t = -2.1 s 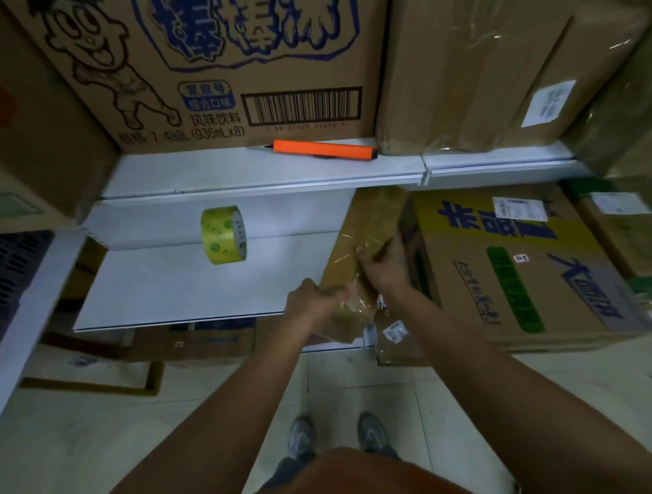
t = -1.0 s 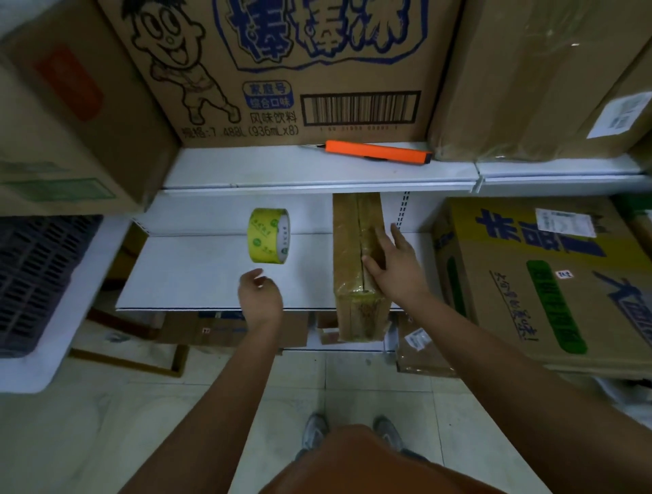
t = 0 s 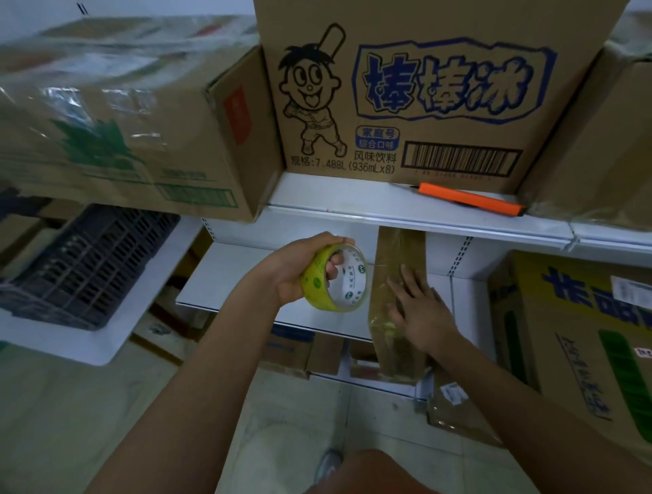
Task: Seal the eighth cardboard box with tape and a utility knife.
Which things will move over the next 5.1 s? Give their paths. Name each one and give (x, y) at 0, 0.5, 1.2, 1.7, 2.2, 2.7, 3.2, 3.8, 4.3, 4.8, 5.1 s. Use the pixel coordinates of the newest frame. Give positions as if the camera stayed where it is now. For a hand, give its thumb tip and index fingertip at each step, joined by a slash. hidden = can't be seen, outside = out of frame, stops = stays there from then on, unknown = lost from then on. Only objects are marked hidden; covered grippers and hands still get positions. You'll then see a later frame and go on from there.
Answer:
small flat brown cardboard box: (397, 295) (410, 297) (407, 299) (435, 300) (387, 306) (396, 303) (399, 311) (383, 281) stops
yellow-green tape roll: (336, 277) (324, 258) (351, 324) (354, 327) (377, 318) (409, 296) (409, 302) (413, 285) (430, 271) stops
left hand: (345, 240)/(354, 246) (335, 216)/(340, 221) (371, 287)/(374, 293) (390, 285)/(373, 311) (438, 290)/(417, 314) (476, 282)/(440, 294) (477, 298)/(445, 306) (406, 300)/(398, 282) (416, 276)/(415, 259) (421, 272)/(416, 258) (417, 271)/(411, 263)
right hand: (389, 303)/(390, 275) (400, 297)/(403, 273) (401, 286)/(396, 298) (423, 311)/(467, 274) (432, 341)/(436, 282) (429, 319)/(455, 274) (471, 305)/(457, 293) (474, 278)/(458, 272) (493, 275)/(471, 284) (480, 285)/(461, 293) (478, 307)/(486, 313)

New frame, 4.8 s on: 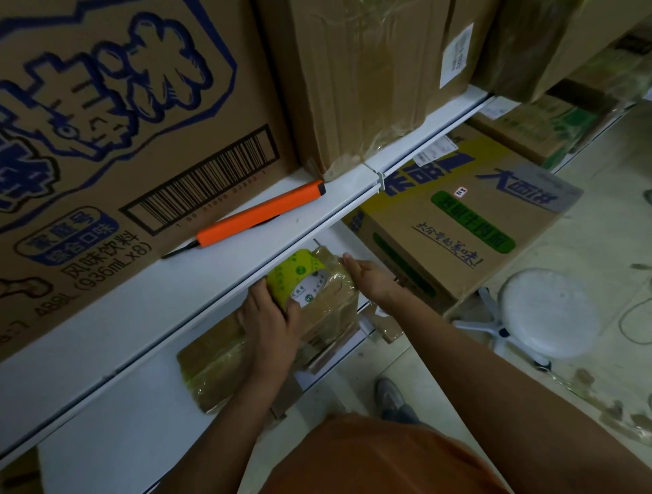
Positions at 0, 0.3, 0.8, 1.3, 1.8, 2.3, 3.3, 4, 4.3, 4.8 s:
small flat brown cardboard box: (267, 334) (267, 334) (266, 336) (265, 339) (262, 344) (248, 349) (281, 296) (258, 322) stops
yellow-green tape roll: (297, 280) (295, 280) (291, 282) (139, 402) (152, 417) (184, 402) (300, 381) (307, 358) (300, 365) (300, 371)
orange utility knife: (255, 215) (255, 215) (255, 215) (255, 215) (255, 215) (255, 215) (255, 215) (255, 215) (255, 222) (329, 339)
left hand: (289, 297)/(274, 284) (285, 299)/(273, 294) (276, 302)/(260, 286) (107, 424)/(142, 365) (119, 448)/(158, 382) (178, 435)/(177, 375) (299, 365)/(288, 351) (312, 332)/(302, 333) (307, 343)/(299, 336) (300, 344)/(297, 336)
right hand: (343, 252)/(334, 266) (356, 267)/(364, 262) (330, 253)/(334, 246) (326, 252)/(333, 260) (324, 255)/(337, 262) (289, 273)/(302, 244) (282, 345)/(269, 307) (249, 281)/(273, 280) (216, 250)/(242, 218) (317, 355)/(335, 336)

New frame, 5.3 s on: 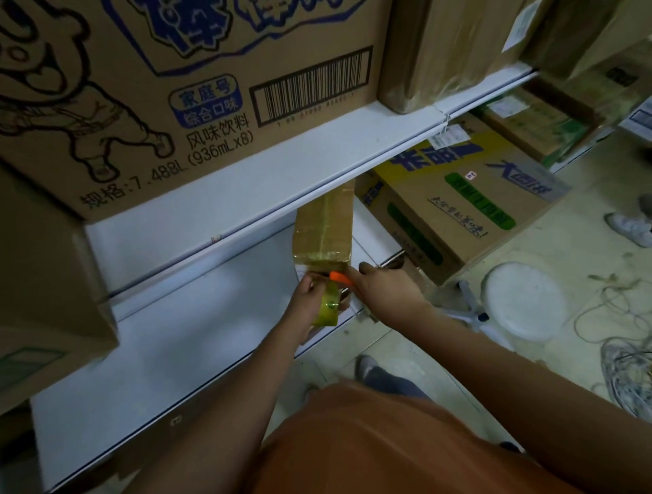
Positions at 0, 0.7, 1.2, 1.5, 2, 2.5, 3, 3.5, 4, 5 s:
small flat brown cardboard box: (324, 229) (324, 229) (357, 222) (353, 220) (360, 242) (360, 242) (360, 242) (360, 242) (360, 242) (348, 230)
yellow-green tape roll: (326, 304) (323, 298) (318, 297) (318, 294) (312, 293) (305, 279) (298, 298) (277, 293) (265, 280) (256, 266)
orange utility knife: (350, 282) (365, 271) (373, 247) (360, 241) (377, 262) (316, 138) (335, 128) stops
left hand: (326, 281)/(329, 276) (326, 272)/(327, 277) (322, 275)/(322, 280) (322, 271)/(322, 276) (313, 268)/(314, 272) (304, 244)/(308, 250) (273, 263)/(289, 260) (252, 251)/(239, 251) (232, 239)/(241, 244) (342, 251)/(312, 242)
right hand: (355, 288)/(343, 260) (388, 287)/(374, 255) (373, 260)/(372, 229) (359, 252)/(366, 235) (374, 267)/(375, 244) (315, 140)/(318, 119) (283, 257)/(289, 255) (240, 215)/(248, 218) (233, 221)/(228, 184) (357, 265)/(342, 235)

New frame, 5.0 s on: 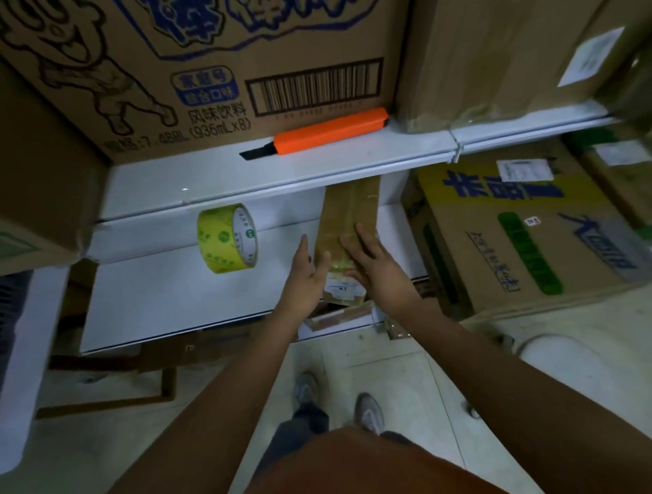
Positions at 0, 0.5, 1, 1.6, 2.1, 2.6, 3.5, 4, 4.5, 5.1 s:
small flat brown cardboard box: (346, 234) (334, 243) (307, 269) (273, 258) (194, 330) (148, 371) (233, 277) (229, 256) (316, 273) (258, 252)
yellow-green tape roll: (227, 237) (227, 237) (227, 237) (209, 258) (199, 254) (124, 331) (232, 327) (270, 317) (296, 331) (314, 306)
left hand: (329, 252)/(311, 236) (340, 282)/(324, 246) (183, 272)/(183, 269) (212, 219)/(218, 224) (188, 212)/(180, 234) (101, 294)/(112, 298) (193, 330)/(193, 343) (230, 289)/(178, 290) (296, 342)/(245, 281) (265, 278)/(241, 246)
right hand: (347, 271)/(342, 238) (348, 281)/(352, 235) (311, 250)/(296, 221) (247, 282)/(236, 254) (228, 291)/(220, 257) (110, 271)/(114, 284) (224, 310)/(222, 310) (276, 298)/(273, 296) (289, 289)/(286, 296) (322, 277)/(315, 282)

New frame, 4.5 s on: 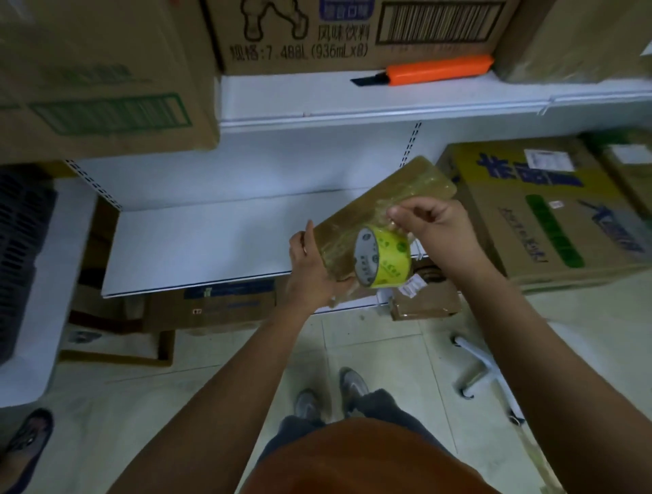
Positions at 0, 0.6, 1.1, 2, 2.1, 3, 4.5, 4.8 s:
small flat brown cardboard box: (379, 219) (319, 197) (309, 196) (309, 196) (309, 196) (324, 192) (309, 177) (309, 177)
yellow-green tape roll: (382, 257) (390, 241) (366, 247) (271, 252) (272, 246) (325, 232) (316, 229) (315, 228)
orange utility knife: (432, 70) (432, 70) (432, 70) (432, 70) (432, 70) (432, 70) (429, 76) (418, 114)
left hand: (359, 280)/(310, 220) (329, 220)/(309, 187) (347, 223)/(344, 226) (284, 242)/(263, 244) (287, 237)/(268, 237) (334, 217)/(316, 227) (331, 213)/(325, 206) (330, 212)/(324, 206)
right hand: (390, 210)/(387, 216) (408, 210)/(403, 213) (382, 216)/(377, 220) (373, 199)/(368, 197) (374, 198)/(370, 196) (372, 189)/(380, 184) (442, 72)/(440, 60) (423, 99)/(438, 94)

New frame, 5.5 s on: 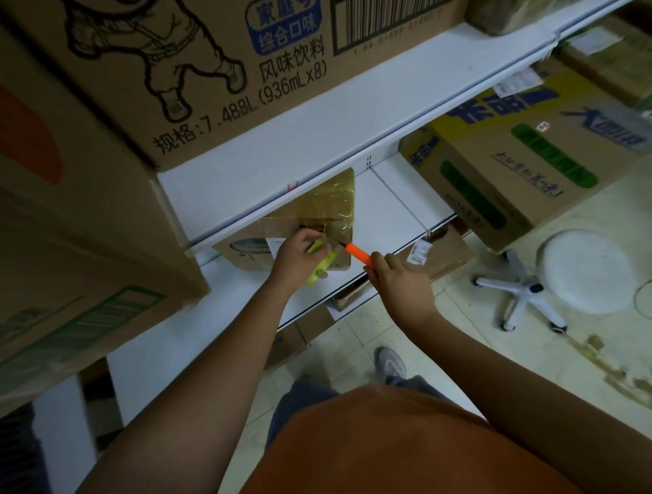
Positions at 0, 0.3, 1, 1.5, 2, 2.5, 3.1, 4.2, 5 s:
small flat brown cardboard box: (301, 222) (301, 222) (301, 222) (301, 222) (297, 231) (312, 225) (323, 220) (365, 220) (382, 214)
yellow-green tape roll: (320, 261) (316, 267) (306, 275) (318, 271) (305, 281) (281, 308) (218, 296) (343, 274) (357, 270)
orange utility knife: (365, 258) (361, 255) (388, 269) (382, 86) (389, 76) stops
left hand: (330, 247)/(325, 241) (330, 249)/(327, 249) (318, 258)/(315, 258) (331, 244)/(327, 247) (315, 258)/(313, 261) (281, 275)/(281, 275) (195, 269)/(199, 268) (355, 241)/(353, 240) (379, 249)/(373, 237)
right hand: (372, 274)/(381, 266) (370, 276)/(380, 267) (392, 274)/(398, 264) (405, 90)/(394, 47) (347, 248)/(338, 192) (379, 180)/(351, 147) (248, 261)/(243, 215) (396, 227)/(363, 207) (373, 236)/(379, 244)

